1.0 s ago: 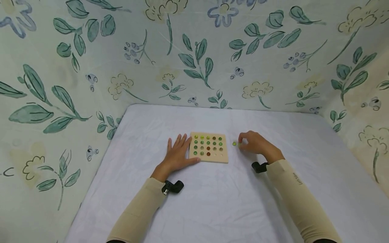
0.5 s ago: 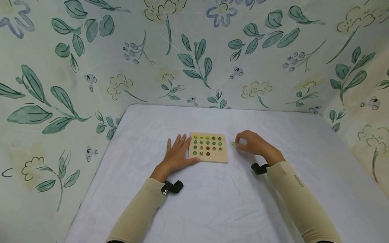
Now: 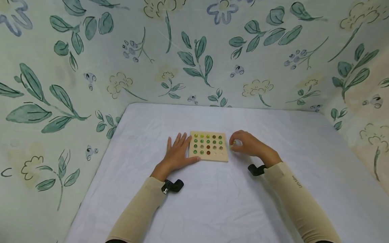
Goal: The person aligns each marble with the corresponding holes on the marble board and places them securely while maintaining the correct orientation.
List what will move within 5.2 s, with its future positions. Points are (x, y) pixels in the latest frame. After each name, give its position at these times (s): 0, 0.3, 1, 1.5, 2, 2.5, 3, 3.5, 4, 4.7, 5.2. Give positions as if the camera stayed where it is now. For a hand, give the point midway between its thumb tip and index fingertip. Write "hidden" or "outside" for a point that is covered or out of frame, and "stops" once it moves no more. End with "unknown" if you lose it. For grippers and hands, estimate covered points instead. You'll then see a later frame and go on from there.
yellow-green glass marble: (231, 146) (225, 148) (217, 150) (215, 152) stops
right hand: (234, 148) (229, 150) (222, 152) (219, 154) unknown

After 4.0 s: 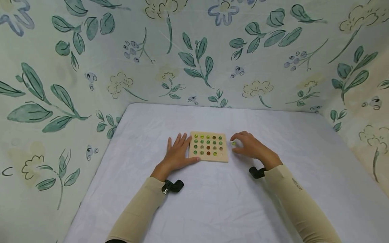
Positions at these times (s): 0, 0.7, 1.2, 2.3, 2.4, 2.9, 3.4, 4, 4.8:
green glass marble: (234, 143) (234, 143) (235, 143) (234, 143) (234, 143) (233, 143) (229, 145) (224, 149) (222, 152)
right hand: (236, 147) (236, 147) (238, 145) (238, 145) (238, 145) (237, 146) (232, 146) (227, 150) (226, 153)

